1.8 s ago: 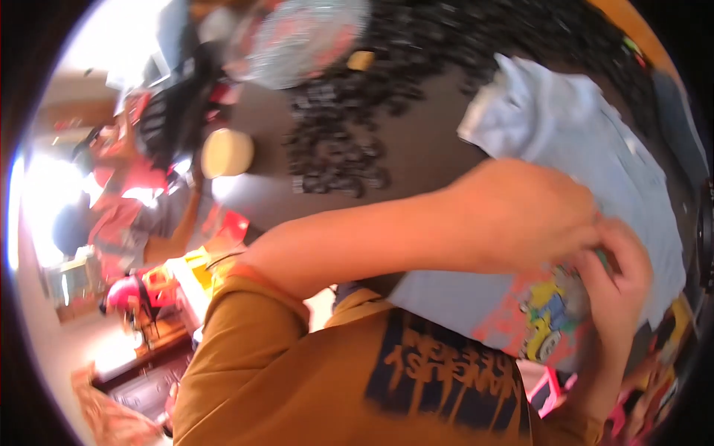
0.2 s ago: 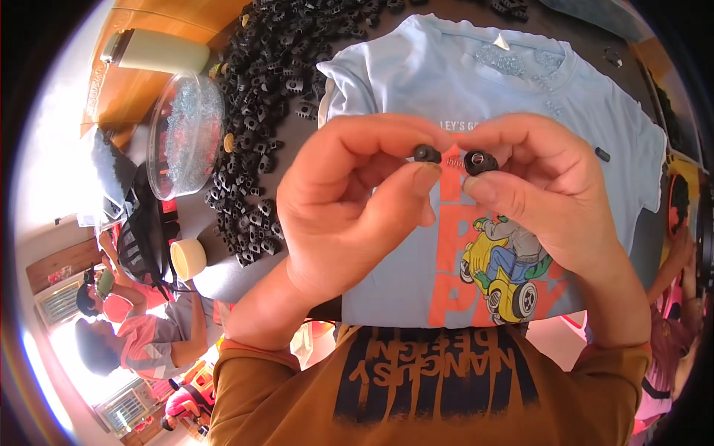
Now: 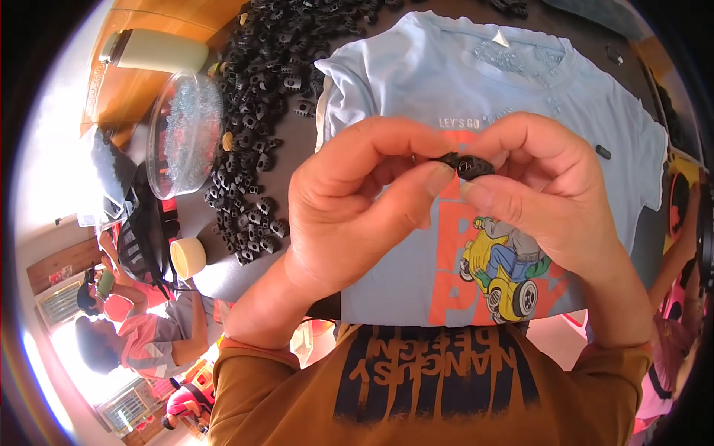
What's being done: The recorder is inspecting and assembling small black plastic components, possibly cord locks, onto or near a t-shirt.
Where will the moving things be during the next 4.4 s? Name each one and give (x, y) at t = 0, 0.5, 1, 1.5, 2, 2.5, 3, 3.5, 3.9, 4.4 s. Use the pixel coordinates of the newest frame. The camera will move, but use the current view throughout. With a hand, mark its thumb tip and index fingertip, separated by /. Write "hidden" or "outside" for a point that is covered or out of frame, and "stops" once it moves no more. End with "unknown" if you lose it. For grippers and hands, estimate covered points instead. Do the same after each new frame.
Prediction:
black plastic clip half: (447, 161) (449, 166) (450, 162) (459, 173) hidden hidden hidden hidden hidden hidden
black plastic clip half: hidden hidden hidden hidden hidden hidden hidden hidden (339, 116) (548, 58)
left hand: (422, 170)/(435, 144) (439, 180)/(451, 142) (432, 174)/(443, 144) (450, 182)/(459, 125) (469, 177)/(474, 123) (465, 235)/(493, 200) (381, 147)/(378, 122) (305, 124)/(306, 116) (294, 118)/(291, 106) (408, 163)/(422, 149)
right hand: (479, 193)/(469, 158) (476, 196)/(464, 163) (474, 192)/(464, 159) (485, 177)/(465, 155) (497, 180)/(484, 153) unknown

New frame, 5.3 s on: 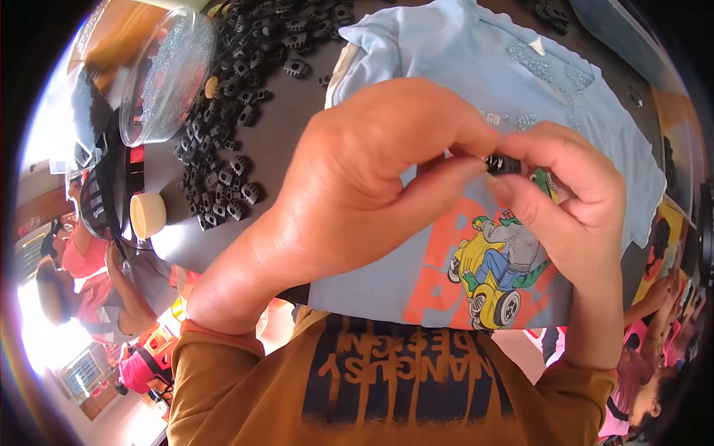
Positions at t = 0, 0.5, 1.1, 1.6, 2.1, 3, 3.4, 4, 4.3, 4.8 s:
black plastic clip half: (504, 165) (536, 150) (569, 135) (541, 151) (513, 165) (497, 176) (493, 173) (490, 172) (497, 172) (498, 164)
small metal spring: (493, 163) (535, 147) (572, 133) (542, 149) (512, 160) hidden hidden hidden hidden hidden
black plastic clip half: hidden hidden hidden hidden (496, 132) (485, 165) (479, 160) (478, 171) (483, 168) (490, 163)
left hand: (450, 165)/(474, 144) (475, 214)/(486, 184) (246, 164)/(248, 146) (229, 146)/(229, 138) (488, 138)/(492, 101) (453, 172)/(474, 150) (453, 173)/(475, 148) (453, 194)/(492, 145) (458, 189)/(496, 141) (479, 195)/(509, 121)
right hand: (503, 190)/(498, 152) (527, 192)/(522, 160) (563, 150)/(554, 117) (531, 171)/(520, 138) (509, 196)/(512, 150) (492, 196)/(500, 167) (482, 202)/(487, 175) (482, 201)/(489, 178) (495, 199)/(492, 177) (529, 169)/(508, 152)

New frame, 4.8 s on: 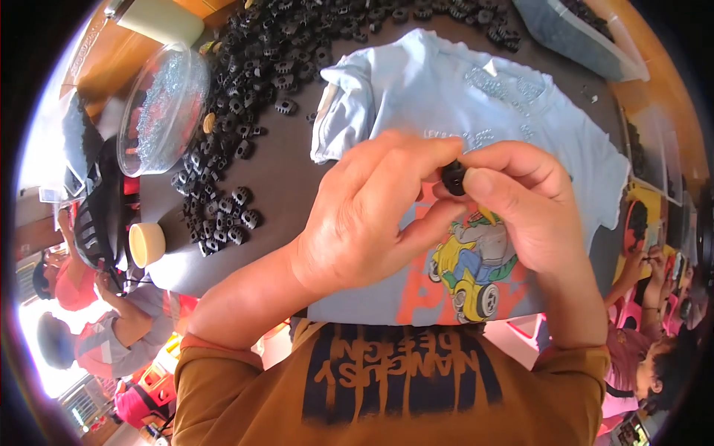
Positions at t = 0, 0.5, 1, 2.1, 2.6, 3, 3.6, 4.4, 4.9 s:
black plastic clip half: hidden hidden hidden (418, 110) (508, 134) (545, 95) (536, 107) (476, 166) (470, 186)
left hand: (445, 204)/(459, 143) (446, 243)/(470, 218) (475, 306)/(478, 294) (456, 300)/(459, 284) (271, 138)/(275, 123) (272, 130)/(274, 118) (448, 164)/(452, 151) (431, 184)/(433, 183) (436, 189)/(433, 192)

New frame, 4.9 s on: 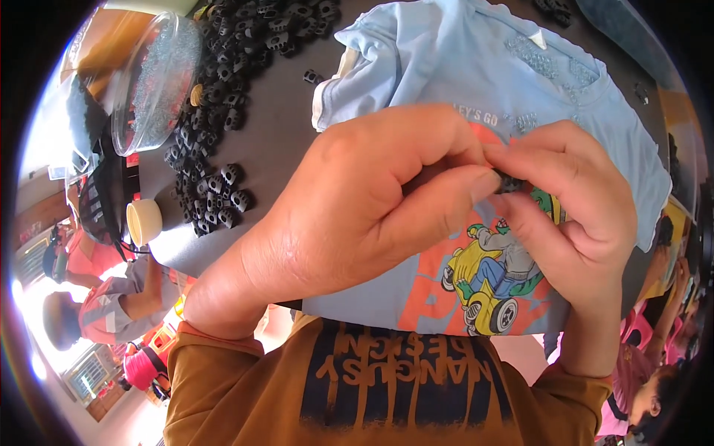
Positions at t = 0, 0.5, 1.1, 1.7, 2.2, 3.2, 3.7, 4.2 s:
black plastic clip half: (511, 183) (511, 180) (509, 151) (500, 155) (508, 155) (490, 178) (497, 174) (491, 171)
black plastic clip half: hidden (399, 108) (459, 133) (464, 126) (452, 112) (477, 180) (481, 153) (480, 161)
small metal spring: hidden (508, 180) (505, 148) (494, 152) (502, 149) hidden hidden hidden
left hand: (467, 184)/(462, 186) (410, 109)/(442, 102) (445, 112)/(468, 79) (455, 146)/(481, 110) (454, 139)/(445, 55) (438, 168)/(475, 151) (465, 164)/(481, 133) (452, 175)/(467, 146)
right hand: (508, 208)/(496, 157) (506, 213)/(495, 158) (512, 179)/(496, 139) (499, 187)/(480, 138) (508, 185)/(493, 138) (490, 204)/(488, 169) (519, 187)/(497, 154) (503, 188)/(491, 164)

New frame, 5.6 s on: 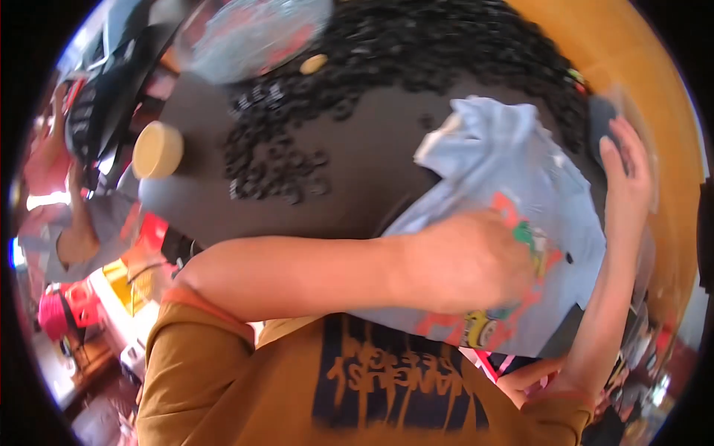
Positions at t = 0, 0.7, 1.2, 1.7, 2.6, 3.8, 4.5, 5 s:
black plastic clip half: hidden hidden (417, 119) (581, 196) (547, 217) (543, 227) (535, 232) (524, 248)
small metal spring: hidden hidden hidden hidden (510, 213) (543, 226) (534, 230) (522, 246)
black plastic clip half: hidden hidden hidden hidden hidden hidden (450, 118) (522, 244)
left hand: (490, 289)/(509, 274) (477, 320)/(480, 312) (474, 318)/(481, 308) (474, 246)/(499, 236) (495, 214)/(507, 206) (489, 187)/(491, 177) (440, 130)/(443, 117) (500, 242)/(519, 235)
right hand: (608, 143)/(613, 126) (350, 132)/(353, 126) (434, 118)/(424, 108) (589, 199)/(583, 185) (540, 230)/(547, 207) (536, 242)/(540, 216) (531, 247)/(533, 221) (519, 266)/(522, 241)

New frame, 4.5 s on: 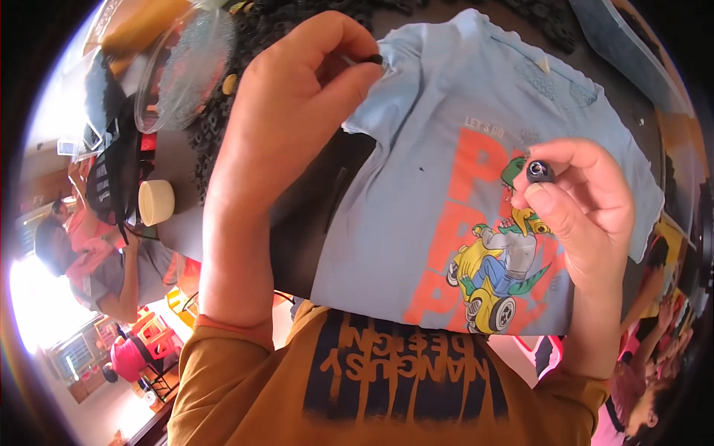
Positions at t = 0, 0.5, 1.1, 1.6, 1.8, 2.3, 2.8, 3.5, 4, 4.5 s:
black plastic clip half: (540, 172) (525, 198) (519, 202) (522, 195) (522, 200) (523, 205) (514, 197) (522, 189) (524, 192) (526, 195)
small metal spring: (537, 168) (522, 196) (520, 195) (519, 195) (519, 198) hidden hidden hidden hidden hidden
black plastic clip half: (373, 60) (512, 194) (502, 188) (506, 183) (508, 185) (512, 197) (503, 196) (512, 189) (514, 192) (517, 195)
left hand: (365, 78)/(366, 62) (477, 197)/(504, 181) (476, 194)/(505, 164) (490, 194)/(506, 174) (491, 192)/(505, 172) (478, 205)/(501, 191) (463, 192)/(496, 181) (479, 196)/(515, 176) (496, 214)/(528, 180) (501, 211)/(529, 161)
right hand: (538, 195)/(534, 156) (521, 226)/(522, 189) (514, 226)/(520, 198) (523, 223)/(526, 190) (521, 231)/(524, 194) (517, 234)/(520, 199) (511, 220)/(514, 190) (521, 209)/(520, 189) (536, 207)/(517, 195) (552, 200)/(528, 181)

